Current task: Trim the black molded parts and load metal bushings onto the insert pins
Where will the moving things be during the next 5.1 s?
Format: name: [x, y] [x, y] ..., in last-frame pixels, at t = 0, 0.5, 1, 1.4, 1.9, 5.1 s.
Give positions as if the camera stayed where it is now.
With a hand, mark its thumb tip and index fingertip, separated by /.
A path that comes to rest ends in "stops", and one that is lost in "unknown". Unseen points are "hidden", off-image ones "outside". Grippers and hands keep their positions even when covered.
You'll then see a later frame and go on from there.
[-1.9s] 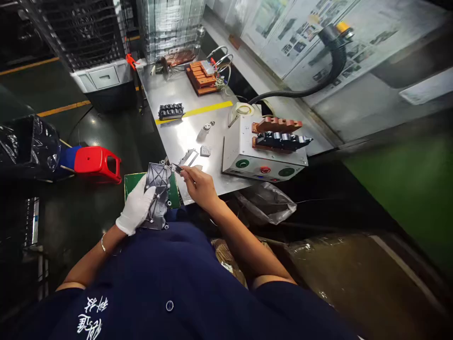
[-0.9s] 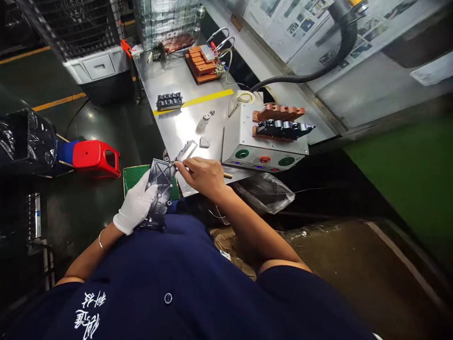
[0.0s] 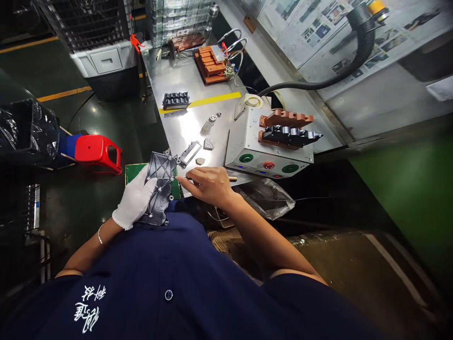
black molded plastic part: [159, 188] [158, 186] [159, 184] [159, 181] [160, 179] [291, 115]
small metal trimming knife: [190, 179] [190, 178] [190, 177] [186, 178] [189, 178] [341, 271]
left hand: [156, 178]/[156, 163] [154, 177]/[153, 160] [155, 174]/[153, 157] [154, 172]/[150, 156] [156, 170]/[151, 153] [374, 121]/[357, 126]
right hand: [177, 176]/[192, 183] [180, 176]/[194, 186] [179, 173]/[192, 185] [177, 175]/[188, 189] [181, 173]/[188, 185] [332, 248]/[316, 255]

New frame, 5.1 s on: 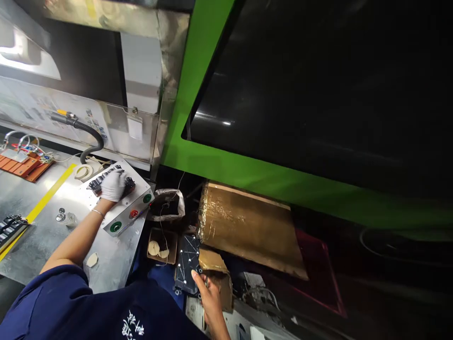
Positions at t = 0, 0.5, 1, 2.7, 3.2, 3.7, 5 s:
black molded plastic part: [188, 263] [186, 250] [170, 241] hidden outside hidden hidden
small metal trimming knife: [207, 281] [205, 265] hidden outside outside outside outside
left hand: [130, 172]/[130, 175] [156, 188]/[151, 183] [157, 238]/[157, 237] unknown
right hand: [192, 269]/[194, 280] [190, 259]/[193, 269] [169, 261]/[173, 268] outside outside outside outside

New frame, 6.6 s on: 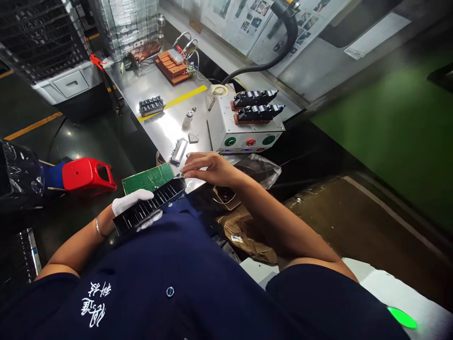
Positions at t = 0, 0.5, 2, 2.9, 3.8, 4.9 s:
black molded plastic part: [150, 205] [155, 197] [156, 183] [161, 198] [153, 188] [157, 195]
small metal trimming knife: [180, 175] [177, 164] [186, 175] [184, 187] [183, 181] [180, 192]
left hand: [153, 191]/[167, 208] [163, 188]/[167, 186] [161, 195]/[150, 178] [151, 200]/[158, 187] [152, 197]/[152, 177] [154, 196]/[162, 182]
right hand: [182, 178]/[179, 176] [179, 165]/[180, 177] [188, 177]/[187, 184] [180, 189]/[199, 195] [172, 198]/[188, 188] [179, 213]/[198, 201]

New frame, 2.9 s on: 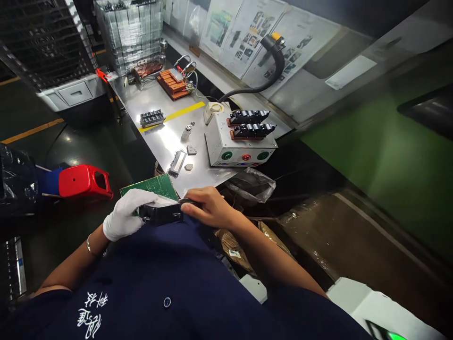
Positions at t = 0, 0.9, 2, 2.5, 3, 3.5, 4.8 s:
black molded plastic part: [160, 212] [152, 200] [156, 208] [155, 175] [148, 187] stops
small metal trimming knife: [183, 201] [182, 196] [179, 206] [175, 189] [171, 176] [171, 180] [174, 207]
left hand: [150, 212]/[157, 201] [151, 209]/[151, 189] [154, 210]/[161, 194] [142, 177]/[134, 168] [148, 183]/[153, 180] [149, 186]/[156, 184] [154, 200]/[157, 191]
right hand: [180, 203]/[198, 209] [172, 213]/[187, 202] [179, 228]/[196, 215] [173, 177]/[174, 186] [173, 181]/[168, 178] [173, 182]/[170, 181] [170, 226]/[188, 217]

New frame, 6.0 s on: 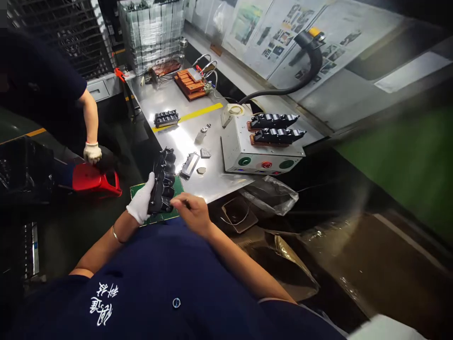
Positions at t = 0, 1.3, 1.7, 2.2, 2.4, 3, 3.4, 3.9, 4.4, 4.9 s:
black molded plastic part: [163, 181] [169, 199] [161, 181] [155, 178] [155, 176] [164, 183] [158, 179] [163, 181] [164, 181] [161, 183]
small metal trimming knife: [172, 201] hidden hidden [177, 194] [177, 191] [179, 194] [184, 195] [204, 180] [187, 205] [183, 195]
left hand: [154, 173]/[169, 183] [171, 196]/[179, 200] [150, 172]/[162, 176] [168, 184]/[166, 176] [170, 190]/[165, 180] [166, 175]/[172, 178] [158, 168]/[164, 172] [164, 180]/[170, 179] [169, 182]/[173, 182] [163, 177]/[168, 178]
right hand: [177, 197]/[170, 200] [191, 197]/[190, 180] [176, 198]/[179, 190] [178, 198]/[179, 201] [184, 188]/[185, 195] [183, 193]/[181, 197] [183, 195]/[186, 201] [201, 184]/[203, 188] [174, 212]/[193, 210] [177, 199]/[187, 201]

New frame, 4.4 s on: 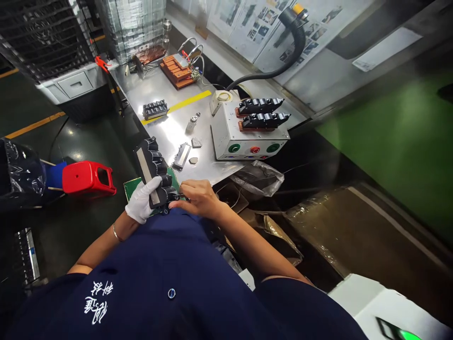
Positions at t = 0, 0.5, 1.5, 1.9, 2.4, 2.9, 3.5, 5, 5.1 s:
black molded plastic part: [155, 175] [153, 178] [160, 188] [168, 195] [154, 175] [153, 177] [155, 181] [155, 186] [161, 190]
small metal trimming knife: [180, 196] [175, 187] [179, 182] [188, 193] [190, 171] [178, 170] [180, 175] [183, 183] [186, 174]
left hand: [160, 175]/[164, 175] [154, 171]/[160, 171] [155, 177]/[161, 173] [164, 184]/[170, 183] [148, 172]/[157, 164] [151, 176]/[155, 163] [152, 179]/[156, 167] [154, 187]/[158, 174] [156, 189]/[160, 177]
right hand: [167, 205]/[186, 201] [169, 192]/[179, 193] [180, 180]/[188, 187] [189, 195]/[203, 201] [193, 172]/[188, 186] [178, 173]/[173, 180] [181, 178]/[173, 178] [186, 184]/[177, 186] [193, 177]/[184, 181]

